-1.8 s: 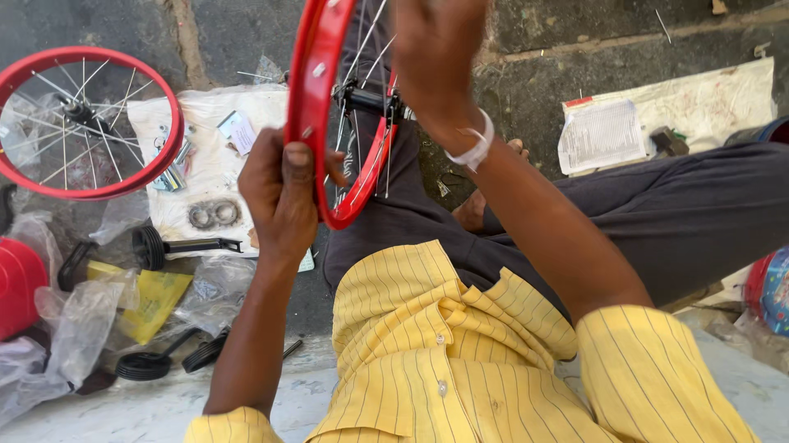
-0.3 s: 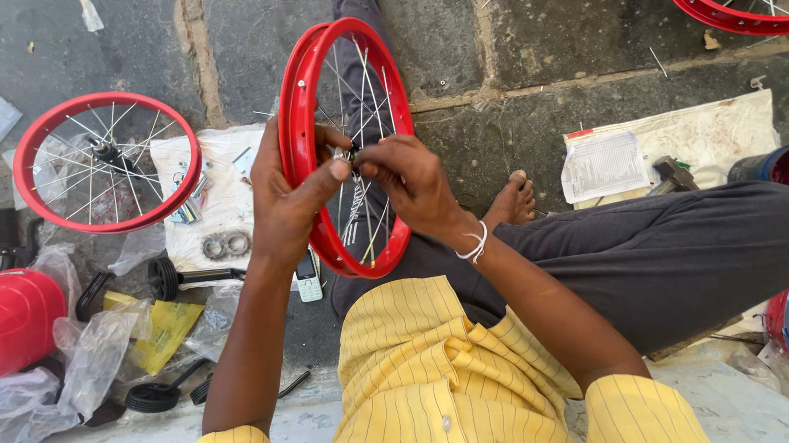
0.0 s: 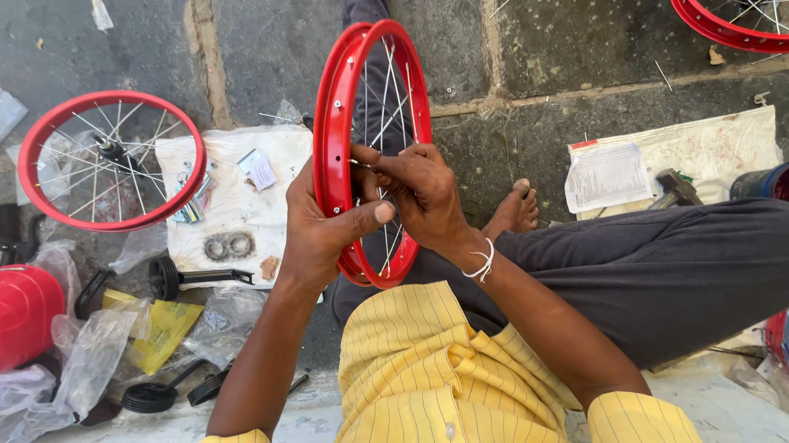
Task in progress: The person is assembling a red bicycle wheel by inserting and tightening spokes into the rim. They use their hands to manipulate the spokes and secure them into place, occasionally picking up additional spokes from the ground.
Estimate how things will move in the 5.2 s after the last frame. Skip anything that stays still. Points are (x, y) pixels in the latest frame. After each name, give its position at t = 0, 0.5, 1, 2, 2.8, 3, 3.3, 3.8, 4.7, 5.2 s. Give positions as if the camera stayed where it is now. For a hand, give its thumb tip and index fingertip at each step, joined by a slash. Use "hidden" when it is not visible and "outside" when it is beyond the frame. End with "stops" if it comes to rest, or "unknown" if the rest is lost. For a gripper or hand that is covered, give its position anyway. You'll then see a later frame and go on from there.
red spoked bicycle wheel: (372, 154) (375, 154) (368, 127) (356, 117) (339, 134) (338, 137) (342, 137) (346, 133) (383, 152) (361, 146)
left hand: (387, 209)/(365, 154) (403, 197)/(370, 160) (404, 199)/(370, 153) (412, 184)/(374, 134) (429, 194)/(380, 133) (422, 189)/(385, 135) (425, 186)/(387, 135) (415, 191)/(386, 133) (347, 176)/(329, 111) (292, 165)/(305, 142)
right hand: (384, 177)/(373, 158) (381, 181)/(370, 150) (505, 70)/(499, 68) (459, 7)/(456, 13) (388, 152)/(359, 123) (385, 153)/(371, 139) (382, 153)/(375, 141) (384, 156)/(381, 136) (318, 96)/(342, 107) (292, 86)/(307, 93)

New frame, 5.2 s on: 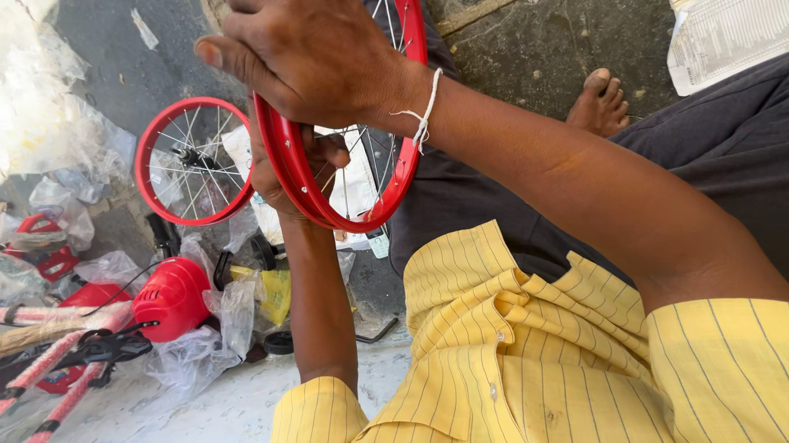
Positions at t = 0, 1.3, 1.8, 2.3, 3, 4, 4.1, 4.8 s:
red spoked bicycle wheel: (343, 105) (343, 93) (325, 74) (285, 128) outside outside outside outside
blue plastic stool: hidden hidden (505, 218) (505, 218) (517, 218) (520, 211) (521, 221) (506, 256)
left hand: (278, 136)/(295, 106) (260, 109)/(280, 73) (375, 171)/(343, 159) (439, 217)/(412, 174) (621, 63)/(615, 16) (702, 82)/(709, 34) (715, 96)/(726, 48) (768, 13)/outside
right hand: (212, 62)/(253, 60) (229, 29)/(241, 13) unknown

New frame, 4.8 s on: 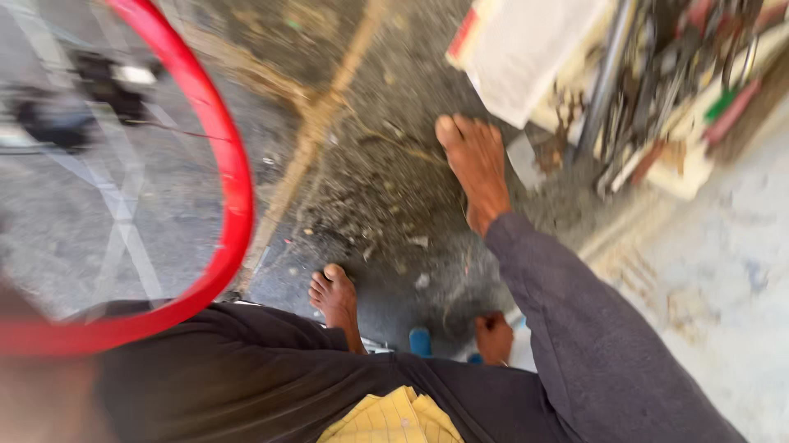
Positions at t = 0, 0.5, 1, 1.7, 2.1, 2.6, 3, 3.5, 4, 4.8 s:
red spoked bicycle wheel: (80, 129) (91, 70) (60, 54) (88, 63) (63, 46) (59, 50) (44, 42) (45, 110) (104, 327) (302, 378)
blue plastic stool: (434, 351) hidden hidden hidden hidden hidden hidden hidden outside outside
left hand: (353, 219)/(299, 183) outside outside outside outside outside outside (4, 366)/outside outside outside
right hand: (452, 138)/(448, 136) (477, 64)/(472, 28) outside outside outside outside outside outside (68, 265)/(60, 225) (376, 59)/(370, 14)

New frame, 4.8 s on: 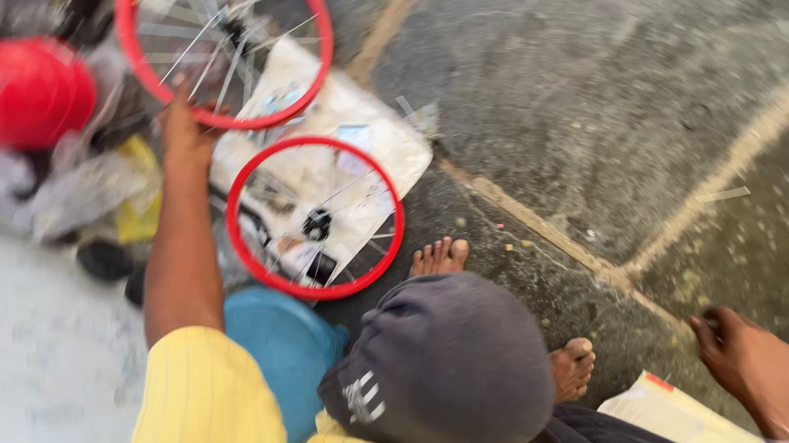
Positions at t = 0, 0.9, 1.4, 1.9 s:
red spoked bicycle wheel: (227, 34) hidden hidden (46, 144)
red spoked bicycle wheel: hidden hidden outside (271, 119)
red spoked bicycle wheel: outside outside outside (561, 154)

